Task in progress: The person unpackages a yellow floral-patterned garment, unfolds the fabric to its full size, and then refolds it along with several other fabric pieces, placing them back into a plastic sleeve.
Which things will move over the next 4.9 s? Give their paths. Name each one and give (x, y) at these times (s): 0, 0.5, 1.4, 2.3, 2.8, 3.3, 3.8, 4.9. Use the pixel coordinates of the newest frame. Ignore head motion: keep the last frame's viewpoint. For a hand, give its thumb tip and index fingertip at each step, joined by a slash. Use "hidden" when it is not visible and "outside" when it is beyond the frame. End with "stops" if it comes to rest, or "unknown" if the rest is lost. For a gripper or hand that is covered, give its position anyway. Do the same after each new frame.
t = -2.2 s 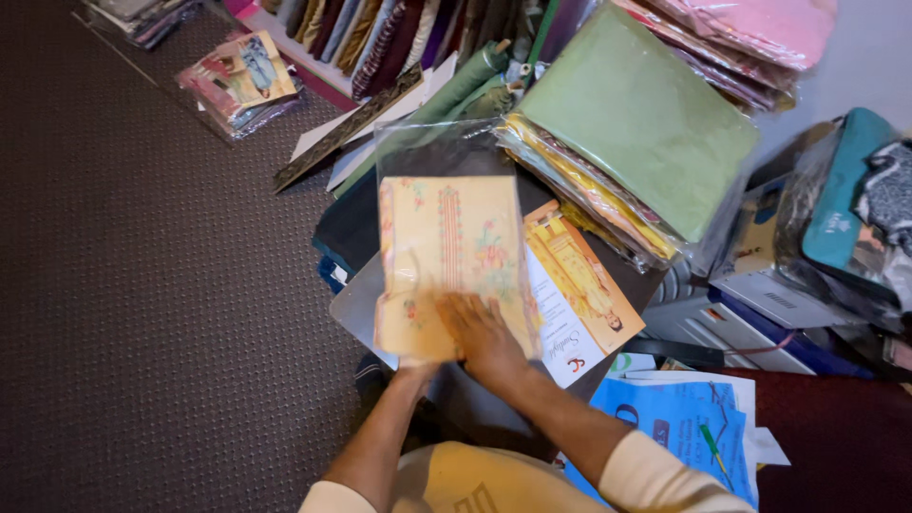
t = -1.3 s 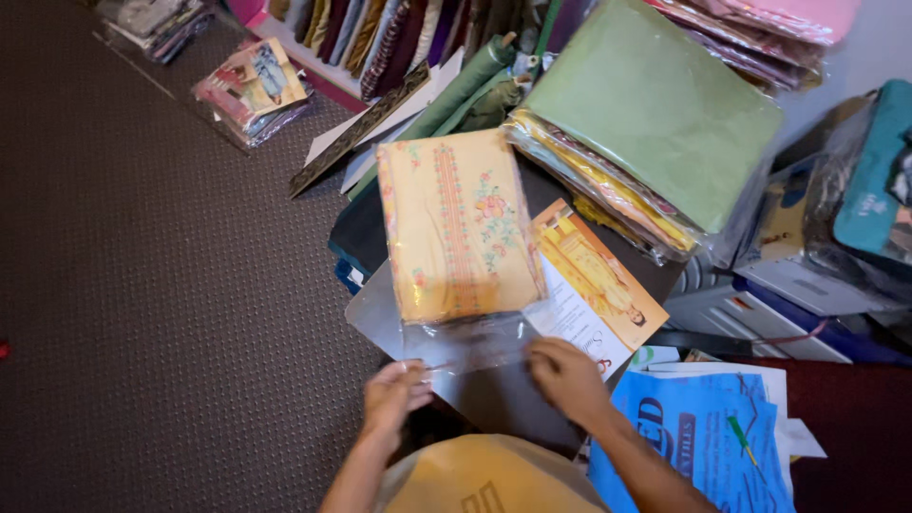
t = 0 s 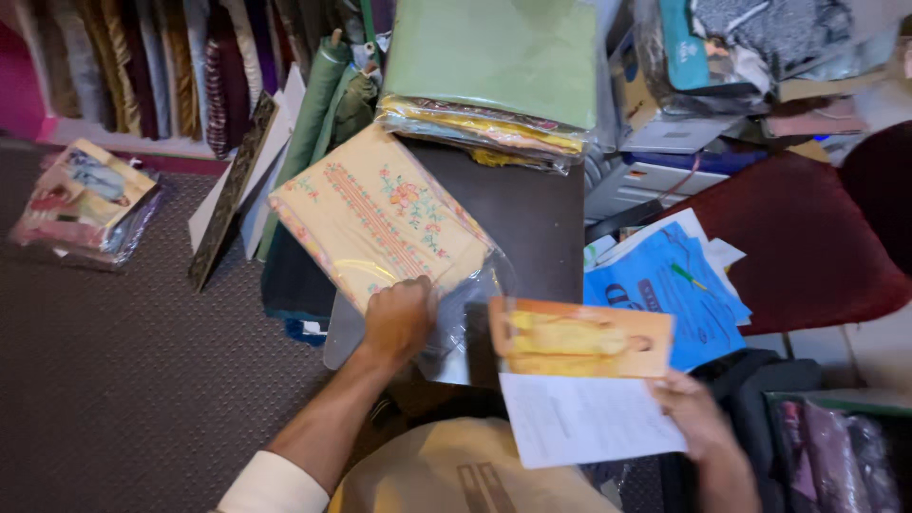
orange and white product photo card: (587, 379) (526, 324) (505, 314) (507, 316) (506, 307) (505, 319) (503, 331) (387, 251)
left hand: (429, 292)/(420, 296) (427, 314)/(424, 306) (399, 335)/(392, 313) (411, 335)/(403, 331) (415, 341)/(410, 334) (408, 328)/(407, 319) (406, 324)/(408, 314) (416, 349)/(415, 350)
right hand: (648, 387)/(640, 370) (585, 360)/(585, 348) (564, 363)/(572, 350) (572, 355)/(578, 343) (567, 356)/(570, 345) (552, 357)/(561, 343) (540, 372)/(546, 350) (454, 298)/(457, 297)

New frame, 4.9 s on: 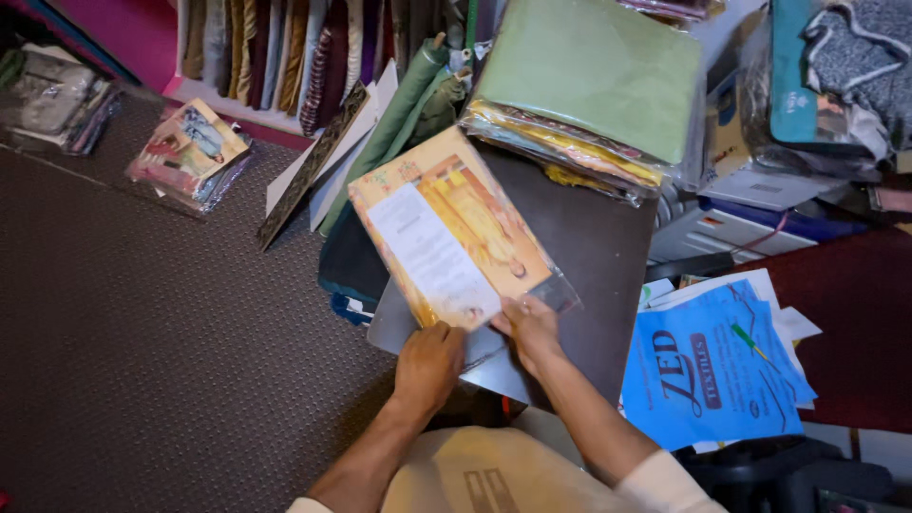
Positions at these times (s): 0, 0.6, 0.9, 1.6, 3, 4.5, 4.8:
folded yellow floral garment: (449, 228) (448, 227) (448, 227) (443, 248) (447, 264) stops
clear plastic sleeve: (457, 242) (456, 244) (457, 245) (446, 264) stops
orange and white product photo card: (449, 242) (444, 230) (444, 231) (442, 248) (446, 267) stops
left hand: (459, 340)/(458, 340) (448, 356)/(453, 361) (444, 363)/(445, 369) (431, 374)/(411, 315) (416, 368)/(422, 365) (390, 338)/(383, 347) (474, 381)/(480, 344)
right hand: (503, 301)/(506, 301) (485, 301)/(495, 317) (560, 294)/(579, 279) (513, 351)/(524, 302) (518, 351)/(510, 352) (521, 317)/(520, 318) (519, 316)/(521, 319)

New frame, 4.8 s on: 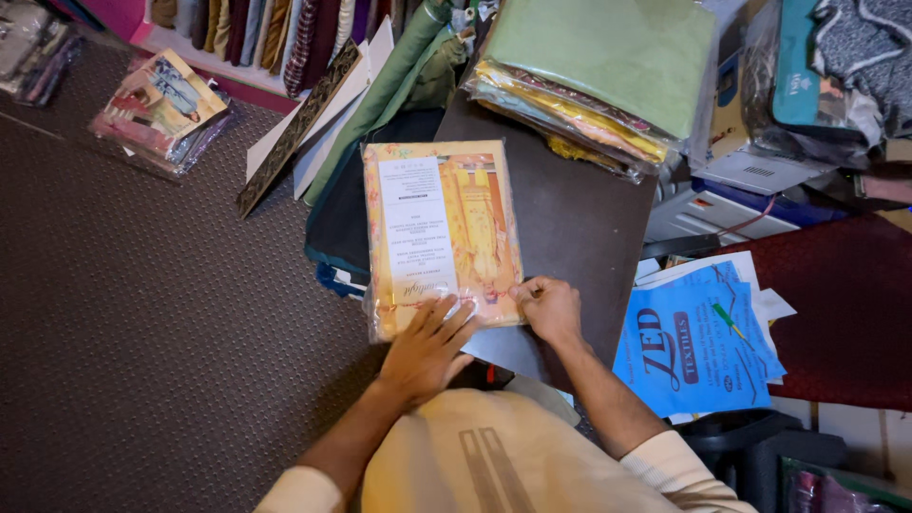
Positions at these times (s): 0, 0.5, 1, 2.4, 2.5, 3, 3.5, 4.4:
folded yellow floral garment: (443, 238) (444, 232) (447, 231) (447, 255) (454, 260) (482, 272) (500, 276) (612, 186)
clear plastic sleeve: (443, 238) (444, 232) (447, 231) (447, 255) (454, 260) (482, 272) (500, 276) (612, 186)
orange and white product photo card: (442, 238) (443, 232) (446, 233) (447, 252) (454, 257) (483, 269) (503, 274) hidden
left hand: (471, 353)/(480, 316) (456, 344)/(456, 305) (443, 303)/(375, 263) (452, 340)/(453, 324) (462, 348)/(465, 329) (429, 362)/(441, 336) (398, 265)/(400, 259) (497, 152)/(512, 135)
right hand: (516, 290)/(518, 293) (456, 351)/(474, 291) (462, 353)/(485, 288) (489, 338)/(510, 280) (507, 341)/(506, 288) (525, 339)/(521, 316) (567, 332)/(561, 309) (718, 217)/(701, 204)

